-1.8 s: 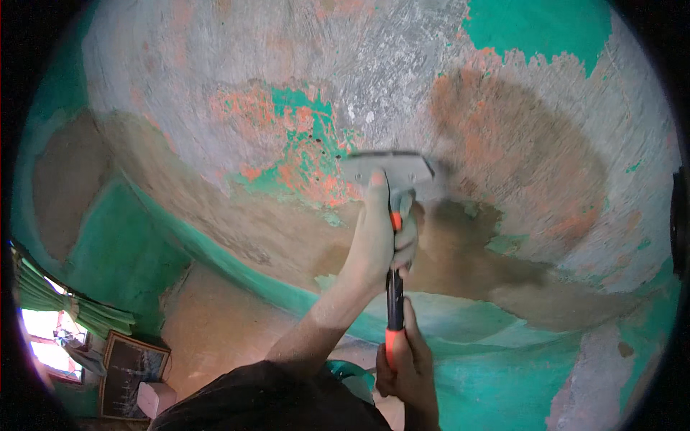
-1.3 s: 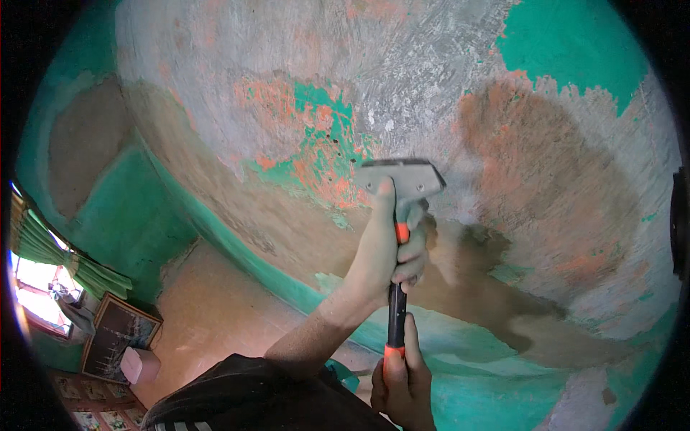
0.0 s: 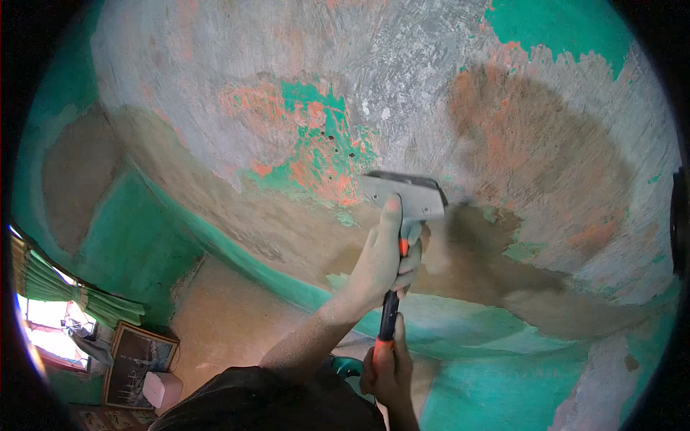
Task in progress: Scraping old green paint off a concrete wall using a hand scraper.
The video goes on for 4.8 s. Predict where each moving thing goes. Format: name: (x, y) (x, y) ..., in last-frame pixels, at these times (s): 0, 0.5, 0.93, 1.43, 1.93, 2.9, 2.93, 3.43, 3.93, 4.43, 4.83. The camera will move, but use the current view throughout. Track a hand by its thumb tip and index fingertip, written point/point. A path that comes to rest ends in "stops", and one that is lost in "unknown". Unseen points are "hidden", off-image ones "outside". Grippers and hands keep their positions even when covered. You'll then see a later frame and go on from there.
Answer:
grey paint scraper with black and orange handle: (401, 263) (405, 253) (403, 259) (398, 258) (397, 256) (388, 249) (391, 254) (391, 257) (391, 256) (386, 250) (384, 248)
left hand: (387, 195)/(412, 243) (388, 181)/(415, 231) (385, 185)/(415, 240) (382, 185)/(409, 237) (382, 183)/(409, 236) (365, 178)/(397, 230) (368, 180)/(398, 232) (367, 183)/(399, 232) (366, 186)/(400, 235) (361, 182)/(396, 228) (362, 182)/(395, 230)
right hand: (383, 345)/(398, 313) (391, 352)/(392, 316) (379, 362)/(399, 322) (373, 354)/(390, 318) (374, 352)/(390, 316) (374, 346)/(390, 310) (375, 348)/(391, 311) (380, 348)/(395, 310) stops

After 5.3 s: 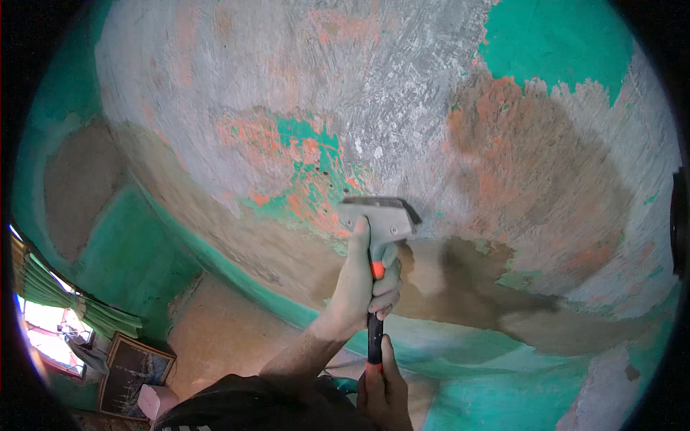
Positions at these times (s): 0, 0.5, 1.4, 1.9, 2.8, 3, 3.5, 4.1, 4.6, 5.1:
grey paint scraper with black and orange handle: (377, 284) (373, 273) (373, 258) (376, 249) (334, 227) (338, 235) (283, 243) (355, 232) (347, 212) (338, 214)
left hand: (357, 215)/(389, 264) (346, 202)/(382, 252) (341, 173)/(378, 223) (342, 160)/(384, 209) (322, 150)/(344, 210) (325, 154)/(351, 212) (239, 191)/(285, 220) (317, 165)/(367, 200) (310, 146)/(356, 192) (307, 146)/(350, 194)
right hand: (371, 366)/(387, 332) (371, 363)/(384, 327) (367, 362)/(380, 318) (375, 365)/(390, 314) (310, 341)/(332, 304) (319, 342)/(327, 311) (325, 338)/(327, 302) (358, 341)/(375, 298) (349, 337)/(367, 294) (334, 340)/(355, 294)

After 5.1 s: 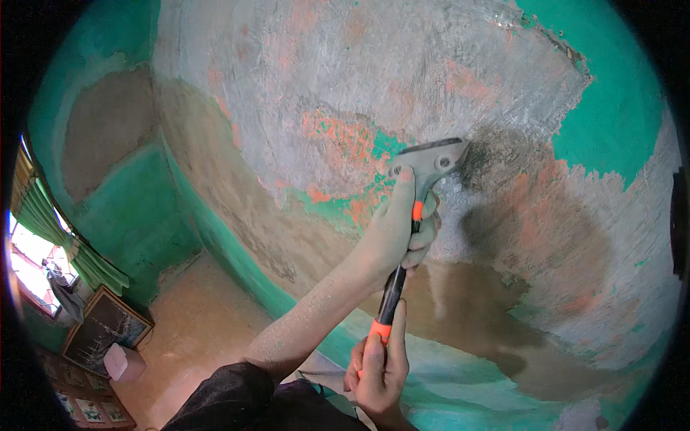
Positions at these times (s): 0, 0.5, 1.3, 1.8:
right hand: (376, 342)/(397, 305) (377, 340)/(401, 304) (385, 340)/(407, 298) (392, 344)/(414, 298)

